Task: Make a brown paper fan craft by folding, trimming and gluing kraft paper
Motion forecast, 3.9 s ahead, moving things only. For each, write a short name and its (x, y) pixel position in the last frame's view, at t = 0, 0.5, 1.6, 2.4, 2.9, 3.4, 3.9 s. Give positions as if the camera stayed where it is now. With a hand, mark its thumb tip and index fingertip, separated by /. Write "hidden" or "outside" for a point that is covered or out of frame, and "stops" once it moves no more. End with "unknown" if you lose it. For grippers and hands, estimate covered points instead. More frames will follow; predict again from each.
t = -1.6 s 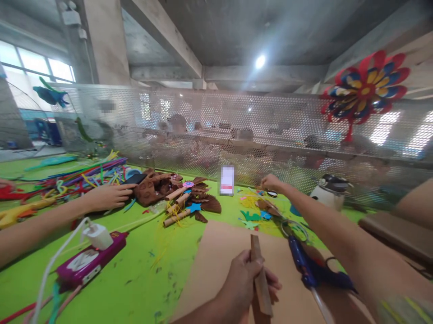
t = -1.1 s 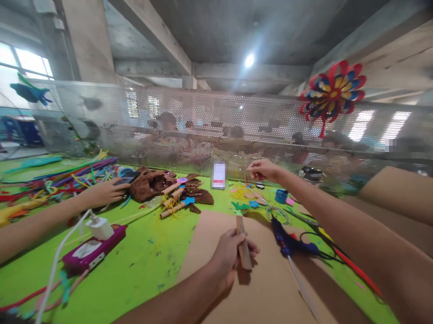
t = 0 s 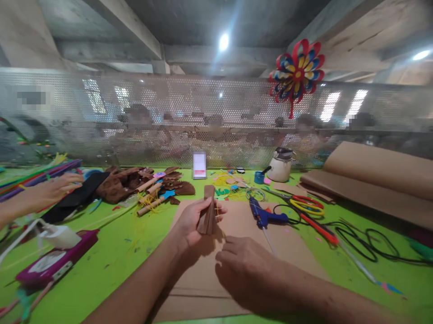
folded brown kraft paper strip: (208, 211) (210, 212) (197, 201) (209, 209) (215, 212) (228, 222) (228, 219)
yellow string: (223, 236) (224, 252) (225, 246) (224, 264) (221, 259) (225, 266) (227, 258)
left hand: (213, 202)/(217, 205) (217, 202)/(224, 207) (200, 192)/(205, 189) (217, 201)/(219, 203) (223, 202)/(223, 206) (239, 213)/(240, 213) (235, 211)/(235, 209)
right hand: (226, 272)/(229, 279) (233, 248)/(226, 251) (225, 241)/(218, 220) (248, 209)/(238, 202) (231, 272)/(237, 281) (235, 223)/(236, 233) (231, 226)/(234, 235)

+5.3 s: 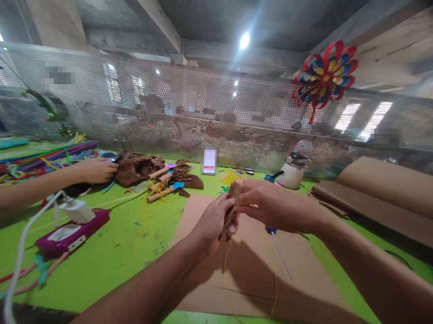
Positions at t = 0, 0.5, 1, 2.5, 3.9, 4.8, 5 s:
folded brown kraft paper strip: (229, 212) (229, 214) (226, 208) (236, 216) (232, 209) (225, 200) (227, 202)
yellow string: (226, 258) (228, 255) (223, 241) (221, 256) (226, 235) (225, 230) (227, 232)
left hand: (237, 200)/(237, 207) (238, 202)/(240, 205) (229, 195)/(232, 196) (243, 202)/(248, 207) (242, 205)/(242, 203) (228, 196)/(231, 192) (231, 198)/(233, 196)
right hand: (239, 206)/(237, 217) (240, 216)/(239, 227) (236, 292)/(242, 307) (245, 186)/(246, 193) (245, 193)/(247, 202) (233, 218)/(236, 234) (229, 225)/(231, 240)

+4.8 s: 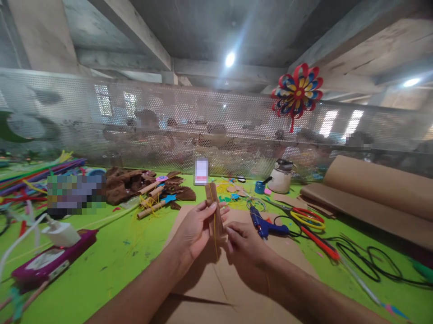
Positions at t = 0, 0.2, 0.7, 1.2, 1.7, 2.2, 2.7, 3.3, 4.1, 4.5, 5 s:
folded brown kraft paper strip: (214, 211) (217, 212) (216, 213) (219, 212) (223, 210) (215, 206) (217, 209) (219, 208) (227, 215) (233, 221) (222, 207)
yellow string: (216, 241) (218, 242) (217, 243) (220, 245) (223, 240) (218, 235) (216, 237) (218, 236) (226, 226) (232, 223) (222, 212)
blue hot glue gun: (264, 226) (264, 226) (264, 226) (264, 226) (264, 226) (264, 226) (264, 226) (258, 224) (273, 194) (267, 193) (265, 195)
left hand: (218, 206)/(220, 202) (221, 208)/(223, 206) (222, 211)/(225, 209) (226, 214)/(228, 210) (231, 220)/(232, 216) (222, 213)/(224, 210) (223, 216)/(225, 213) (225, 215)/(227, 215) (232, 222)/(234, 224) (239, 227)/(239, 230) (228, 214)/(230, 213)
right hand: (223, 228)/(228, 244) (220, 236)/(223, 251) (223, 237)/(231, 248) (219, 230)/(225, 248) (222, 226)/(227, 246) (268, 214)/(272, 222) (261, 205)/(262, 206) (271, 216)/(268, 217) (285, 216)/(269, 219) (280, 214)/(270, 229) (277, 221)/(265, 227)

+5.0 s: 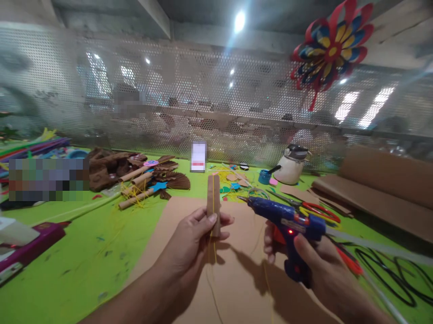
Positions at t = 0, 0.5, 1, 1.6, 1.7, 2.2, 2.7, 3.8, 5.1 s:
folded brown kraft paper strip: (214, 206) (227, 207) (215, 205) (229, 223) stops
yellow string: (214, 212) (226, 214) (215, 209) (227, 228) stops
blue hot glue gun: (291, 229) (275, 230) (289, 218) (295, 221) (295, 220) (297, 221) (298, 218) (298, 221) (305, 221)
left hand: (220, 216)/(224, 214) (237, 223)/(240, 218) (225, 216)/(226, 216) (236, 233)/(236, 237) (237, 235)/(237, 239) (238, 234)/(239, 239) stops
right hand: (289, 233)/(269, 238) (276, 230)/(256, 234) (282, 220)/(268, 222) (290, 224)/(283, 247) (291, 224)/(286, 249) (293, 225)/(291, 257) (294, 221)/(284, 240) (293, 225)/(286, 246) (298, 223)/(285, 239)

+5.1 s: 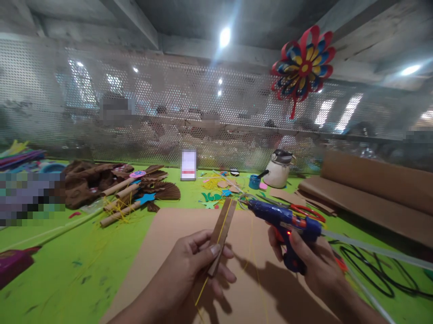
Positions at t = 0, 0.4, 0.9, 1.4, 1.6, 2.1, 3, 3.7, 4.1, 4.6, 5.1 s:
right hand: (286, 229)/(275, 245) (282, 234)/(269, 246) (287, 228)/(271, 235) (284, 226)/(269, 236) (287, 224)/(271, 228) (283, 232)/(268, 243) (284, 229)/(269, 240) (288, 230)/(274, 248) (287, 238)/(277, 259) (289, 237)/(278, 251) (292, 238)/(282, 254)

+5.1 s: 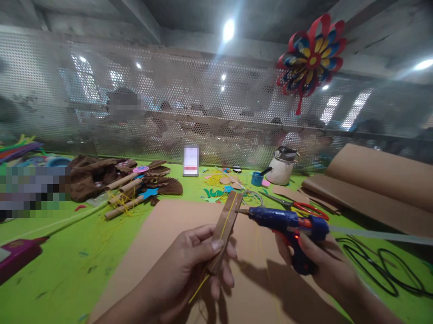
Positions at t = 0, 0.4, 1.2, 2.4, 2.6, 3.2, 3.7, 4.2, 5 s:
blue hot glue gun: (295, 229) (298, 224) (287, 238) (290, 251) (293, 242) (290, 254) (293, 245) (291, 252) (306, 218)
right hand: (296, 235)/(285, 250) (297, 226)/(279, 229) (289, 245)/(284, 269) (287, 256)/(278, 259) (287, 253)/(282, 262) (285, 272)/(287, 269) (287, 265)/(277, 243) (289, 263)/(281, 250) (303, 225)/(293, 235)

